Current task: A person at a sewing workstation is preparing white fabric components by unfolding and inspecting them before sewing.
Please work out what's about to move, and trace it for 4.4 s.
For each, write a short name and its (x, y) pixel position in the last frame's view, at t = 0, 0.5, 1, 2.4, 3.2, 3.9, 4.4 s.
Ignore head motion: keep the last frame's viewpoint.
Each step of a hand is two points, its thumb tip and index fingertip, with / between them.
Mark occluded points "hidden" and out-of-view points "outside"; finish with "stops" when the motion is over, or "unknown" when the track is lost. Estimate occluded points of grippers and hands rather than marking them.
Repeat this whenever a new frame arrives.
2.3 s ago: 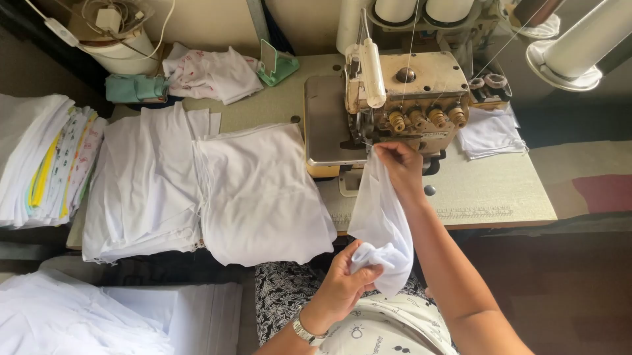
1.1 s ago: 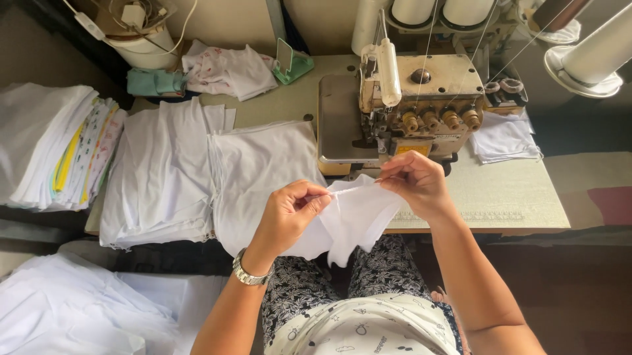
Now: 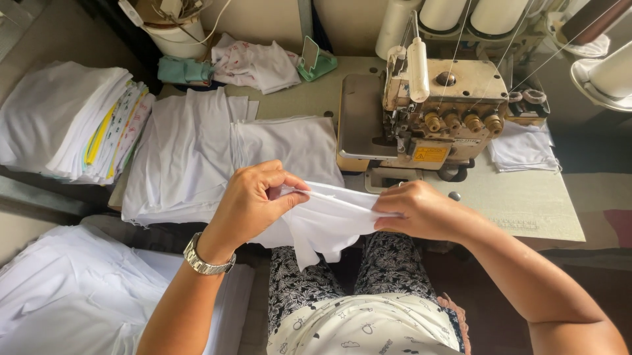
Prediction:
white fabric piece: (326, 217) (324, 206) (317, 217) (307, 283) (287, 191) stops
white fabric piece: (181, 158) (181, 158) (181, 158) (181, 158) (181, 158) (167, 156) (172, 160)
left hand: (306, 198)/(307, 191) (292, 204)/(293, 201) (259, 209)/(251, 209) (210, 344)/(186, 342) (294, 206)/(290, 187) (193, 192)/(215, 184) (247, 181)/(246, 194)
right hand: (375, 225)/(374, 221) (390, 198)/(397, 198) (398, 204)/(392, 200) (434, 248)/(424, 254) (262, 160)/(254, 154) (222, 171)/(225, 170) (253, 193)/(243, 171)

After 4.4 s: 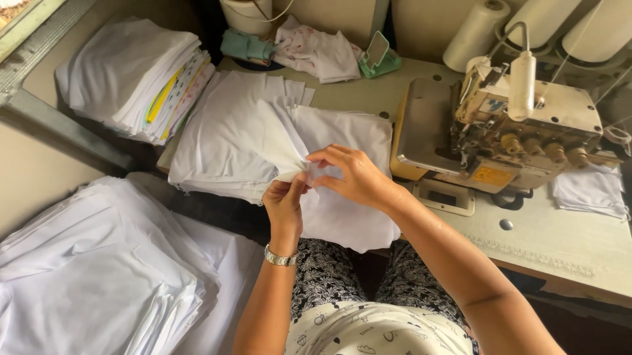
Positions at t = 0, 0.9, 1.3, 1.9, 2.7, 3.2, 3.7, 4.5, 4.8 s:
white fabric piece: (242, 136) (423, 181) (504, 203) (416, 179) (418, 169) (421, 160) (421, 157) (409, 154) (408, 155)
left hand: (306, 170)/(302, 183) (316, 169)/(342, 177) (377, 179)/(362, 187) (447, 119)/(444, 129) (445, 183)/(450, 165) (457, 173)/(455, 131) (451, 165)/(453, 129) (378, 172)/(378, 167) (379, 128)/(382, 128)
right hand: (315, 183)/(310, 160) (516, 176)/(520, 172) outside (427, 202)/(421, 192) (461, 185)/(482, 158) (460, 179)/(488, 156) (448, 186)/(476, 163) (437, 184)/(447, 181) (441, 184)/(447, 184)

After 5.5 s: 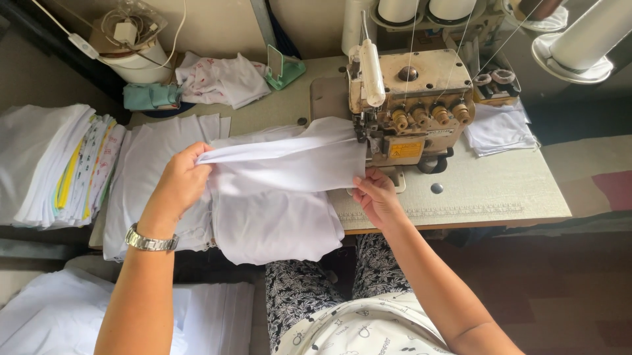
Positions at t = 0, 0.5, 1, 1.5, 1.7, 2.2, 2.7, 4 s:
white fabric piece: (291, 163) (290, 175) (286, 176) (287, 165) (292, 166) (294, 167) (299, 164) (309, 126)
left hand: (206, 174)/(220, 165) (235, 183)/(244, 176) (230, 174)/(230, 167) (218, 183)/(223, 146) (235, 175)/(233, 145) (234, 153)/(238, 151) (238, 149)/(242, 158) (242, 96)/(242, 100)
right hand: (353, 176)/(362, 174) (365, 177)/(378, 152) (355, 185)/(361, 192) (353, 192)/(360, 195) (355, 192)/(359, 196) (356, 194)/(356, 196) (358, 191)/(359, 192) (358, 165)/(345, 175)

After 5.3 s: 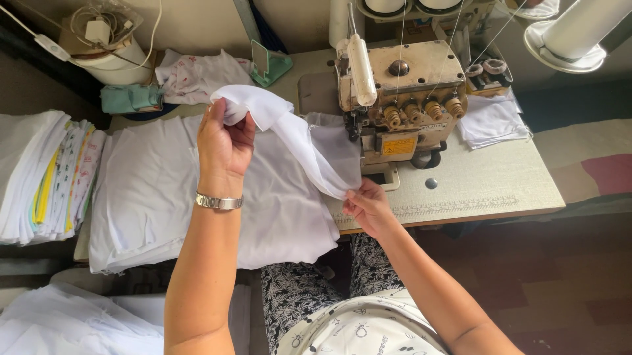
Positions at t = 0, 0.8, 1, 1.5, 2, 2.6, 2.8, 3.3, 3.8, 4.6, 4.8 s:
white fabric piece: (299, 136) (295, 150) (295, 154) (292, 155) (294, 155) (300, 165) (301, 166) (301, 172) stops
left hand: (220, 98)/(220, 110) (219, 125)/(218, 131) (219, 133)/(216, 137) (219, 140)/(213, 146) (225, 148)/(219, 153) (237, 183)/(231, 180) (240, 192)/(227, 176) (240, 202)/(234, 189) (260, 209)/(237, 187) (250, 206)/(237, 190) (250, 206)/(240, 194)
right hand: (347, 193)/(348, 185) (353, 198)/(354, 195) (351, 199)/(352, 196) (349, 197)/(351, 195) (354, 189)/(357, 188) (355, 179)/(355, 176) (358, 179)/(355, 177) (356, 182)/(375, 149) (353, 190)/(358, 179) (356, 185)/(357, 186) (355, 185)/(356, 184)

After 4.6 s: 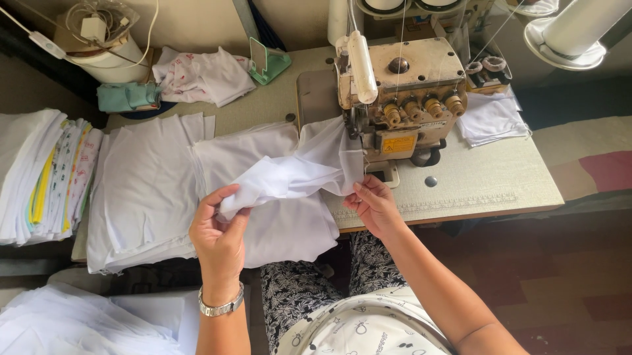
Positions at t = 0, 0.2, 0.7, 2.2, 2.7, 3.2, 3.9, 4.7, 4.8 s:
left hand: (249, 205)/(236, 190) (249, 206)/(238, 194) (250, 205)/(244, 204) (254, 193)/(252, 189) (256, 193)/(254, 189) (257, 195)/(253, 190) (261, 194)/(256, 191) (257, 198)/(253, 195) (258, 197)/(253, 195)
right hand: (355, 184)/(356, 185) (354, 184)/(355, 183) (352, 182)/(353, 182) (355, 184)/(354, 183) (354, 184)/(354, 183) (355, 182)/(355, 182) (357, 177)/(358, 175) stops

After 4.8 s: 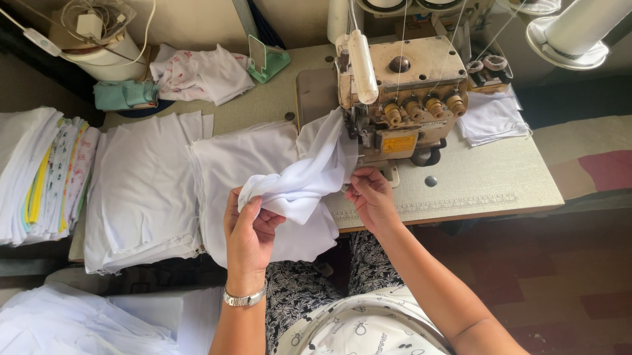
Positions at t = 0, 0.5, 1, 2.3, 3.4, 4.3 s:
white fabric piece: (306, 172) (300, 169) (291, 158) (383, 225) (360, 219) (317, 225)
left hand: (257, 197)/(252, 195) (252, 201)/(247, 197) (253, 208)/(244, 204) (372, 256)/(367, 253) (349, 201)/(350, 197) (237, 228)/(242, 231)
right hand: (354, 178)/(357, 173) (342, 184)/(337, 157) (334, 172)/(326, 143) (371, 145)/(367, 142) (364, 189)/(365, 177) (398, 206)/(410, 197)

